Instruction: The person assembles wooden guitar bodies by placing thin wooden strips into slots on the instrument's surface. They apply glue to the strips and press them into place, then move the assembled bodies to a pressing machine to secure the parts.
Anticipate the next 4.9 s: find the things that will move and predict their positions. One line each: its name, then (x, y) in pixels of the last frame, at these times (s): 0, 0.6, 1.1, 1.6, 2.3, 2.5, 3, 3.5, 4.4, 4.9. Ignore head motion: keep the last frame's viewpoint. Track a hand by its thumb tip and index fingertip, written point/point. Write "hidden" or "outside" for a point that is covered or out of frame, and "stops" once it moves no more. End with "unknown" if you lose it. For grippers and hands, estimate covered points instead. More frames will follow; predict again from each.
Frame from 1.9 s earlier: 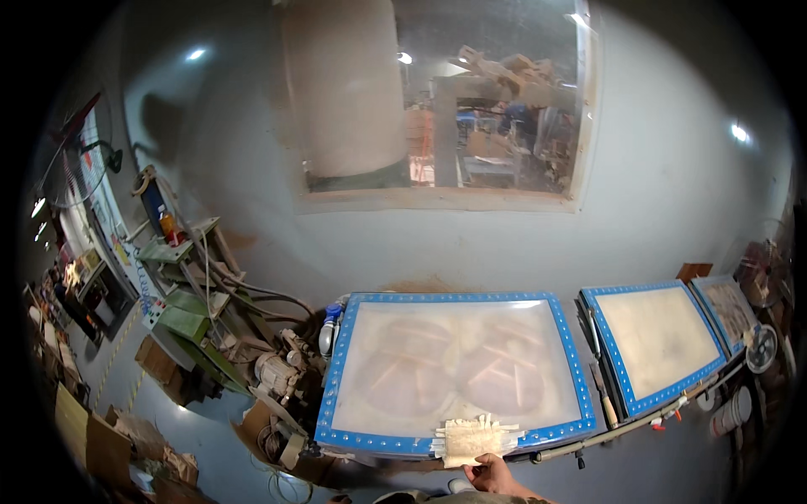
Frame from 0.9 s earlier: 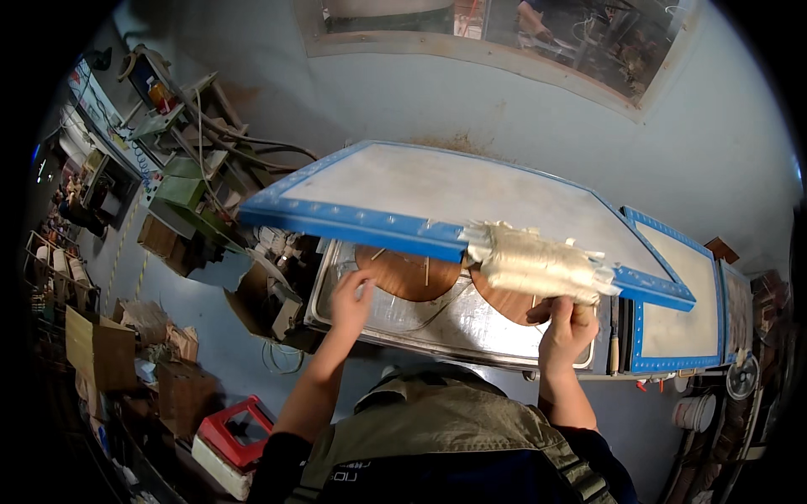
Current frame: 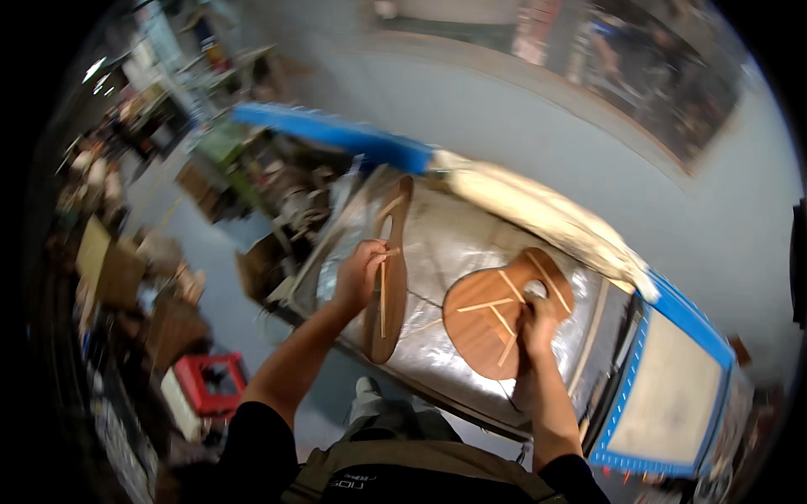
braced wooden guitar top: (388, 271) outside hidden hidden hidden hidden hidden hidden hidden hidden
braced wooden guitar top: (502, 315) outside outside hidden hidden hidden hidden hidden hidden hidden
left hand: (381, 257)/(381, 252) (276, 491)/(275, 489) outside unknown
right hand: (525, 306)/(528, 300) (286, 499)/(283, 496) outside unknown

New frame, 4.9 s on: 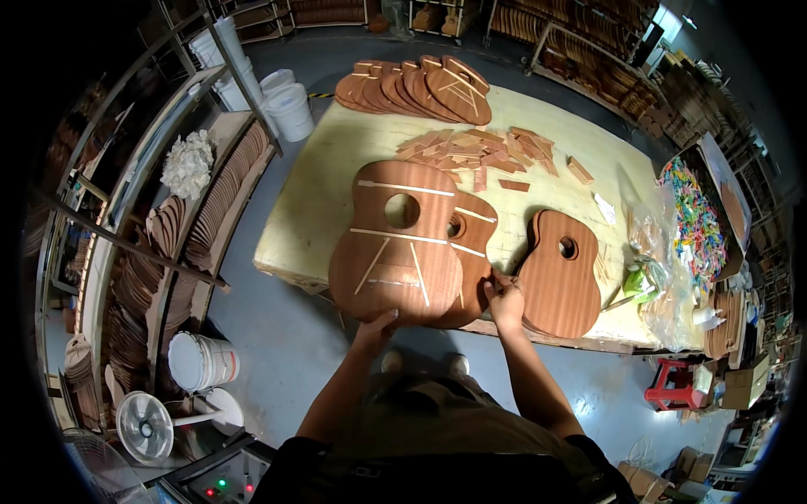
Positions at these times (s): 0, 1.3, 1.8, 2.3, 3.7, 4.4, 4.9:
braced wooden guitar top: (397, 246) (693, 417) (687, 492) outside outside stops
braced wooden guitar top: (464, 258) (645, 494) outside outside stops
left hand: (394, 314)/(391, 298) (672, 411)/(673, 411) (681, 471)/(681, 473) outside outside stops
right hand: (487, 284)/(497, 268) outside outside outside outside outside (555, 486)/(545, 482)

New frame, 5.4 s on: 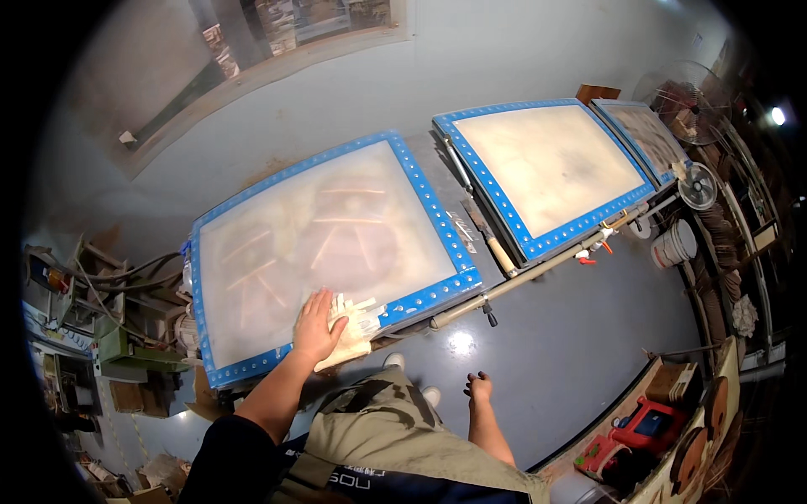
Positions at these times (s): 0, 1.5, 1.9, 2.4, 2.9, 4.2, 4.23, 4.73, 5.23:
left hand: (344, 320)/(328, 292) (688, 285)/(688, 282) (690, 428)/(689, 431) (686, 451)/(686, 454) (689, 453)/(694, 456) (684, 454)/(686, 458) stops
right hand: (468, 376)/(479, 372) outside outside outside outside (675, 467)/(678, 469) stops

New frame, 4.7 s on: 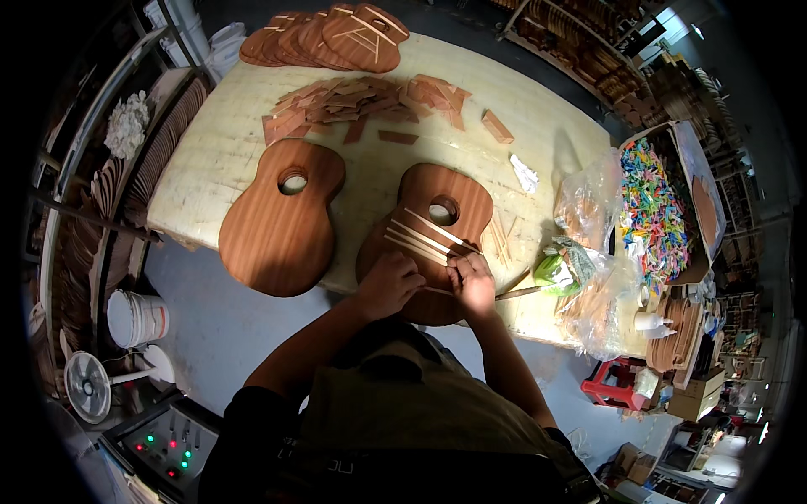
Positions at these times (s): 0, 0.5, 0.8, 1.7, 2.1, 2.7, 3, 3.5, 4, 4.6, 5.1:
thin pale wooden brace strip: (426, 287) (429, 286) (429, 282) (431, 278) (440, 279) (430, 276) (434, 276) (431, 262) (446, 264) (481, 265) (471, 249)
thin pale wooden brace strip: (443, 231) (443, 231) (443, 231) (443, 231) (458, 220) hidden hidden hidden hidden hidden hidden
white glue brush: hidden hidden hidden hidden hidden hidden hidden (563, 291) (567, 301) (512, 285) (474, 311)
left hand: (417, 287)/(422, 281) (415, 289)/(419, 283) (417, 286)/(420, 279) (418, 284)/(425, 276) (412, 284)/(424, 276) (405, 279)/(416, 269) (410, 279)/(420, 269) (423, 259)/(428, 253) (439, 255)/(446, 264) (477, 254)/(487, 269) (464, 238)/(476, 254)
right hand: (452, 268)/(453, 265) (453, 273)/(453, 270) (453, 280)/(452, 274) (454, 272)/(452, 266) (480, 253)/(482, 252) (592, 321)/(605, 330) (517, 284)/(517, 288) (565, 303)/(567, 300) (571, 309)/(563, 312) (518, 311)/(530, 296) (494, 320)/(502, 304)

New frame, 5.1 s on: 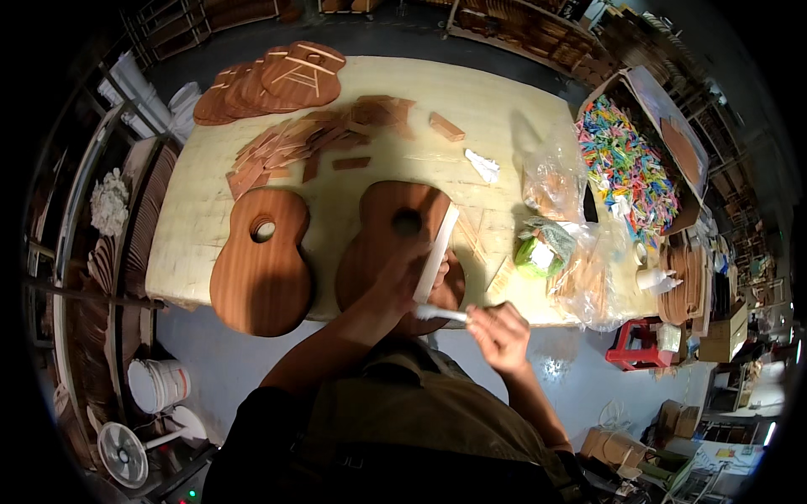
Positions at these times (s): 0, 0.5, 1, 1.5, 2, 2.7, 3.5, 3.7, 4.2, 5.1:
thin pale wooden brace strip: hidden hidden hidden hidden hidden (385, 251) (403, 244) stops
thin pale wooden brace strip: hidden hidden hidden hidden hidden hidden hidden hidden (342, 264) (275, 213)
thin pale wooden brace strip: (436, 253) (416, 270) (406, 260) (378, 230) (385, 236) (381, 249) (370, 267) (370, 267) (336, 261) (251, 240)
white glue brush: (445, 314) (530, 275) (533, 267) hidden hidden hidden hidden hidden hidden hidden
left hand: (426, 244)/(443, 257) (407, 266)/(420, 265) (402, 269)/(410, 254) (380, 234)/(370, 218) (384, 237)/(375, 214) (380, 258)/(384, 247) (369, 269)/(357, 242) (367, 267)/(355, 242) (342, 273)/(344, 262) (253, 241)/(250, 239)
right hand: (473, 318)/(477, 301) (521, 280)/(524, 281) (431, 272)/(428, 272) (432, 212)/(430, 204) (440, 234)/(454, 211) (401, 262)/(400, 263) (440, 263)/(449, 240) (439, 265)/(447, 242) (370, 273)/(369, 271) (309, 236)/(321, 212)

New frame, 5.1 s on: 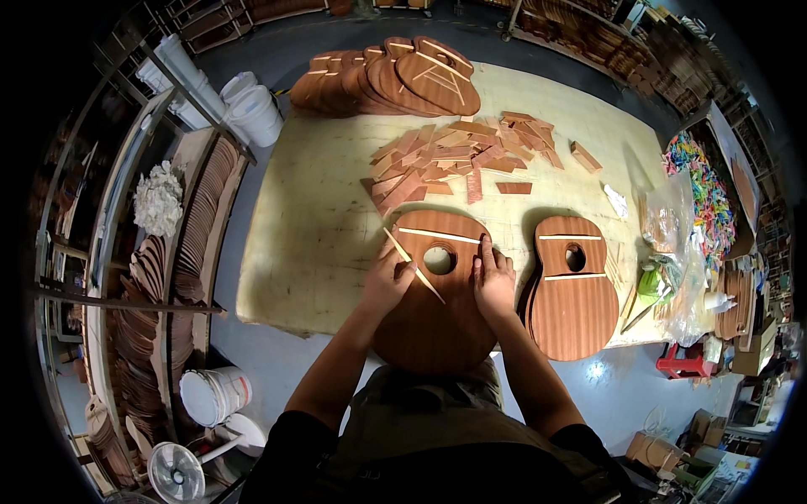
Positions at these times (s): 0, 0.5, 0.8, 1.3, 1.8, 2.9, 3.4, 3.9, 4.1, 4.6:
thin pale wooden brace strip: (415, 266) (406, 270) (419, 282) (436, 279) stops
small flat wooden bridge plates: (513, 188) (513, 188) (513, 188) (513, 188) (513, 188) (492, 190) (543, 273) (610, 311) (614, 325) (626, 351)
left hand: (413, 266)/(407, 263) (405, 277)/(404, 270) (412, 308)/(407, 300) (409, 305)/(401, 284) (407, 305)/(400, 281) (374, 317)/(368, 298) (521, 277)/(536, 267) (582, 306)/(591, 293) (592, 314)/(595, 304) (607, 327)/(610, 326)
right hand: (476, 262)/(488, 237) (461, 276)/(462, 263) (448, 296)/(448, 292) (472, 295)/(488, 270) (474, 303)/(491, 278) (489, 194)/(498, 190) (542, 303)/(547, 278) (637, 304)/(644, 305) (642, 305)/(636, 302) (638, 320)/(636, 313)

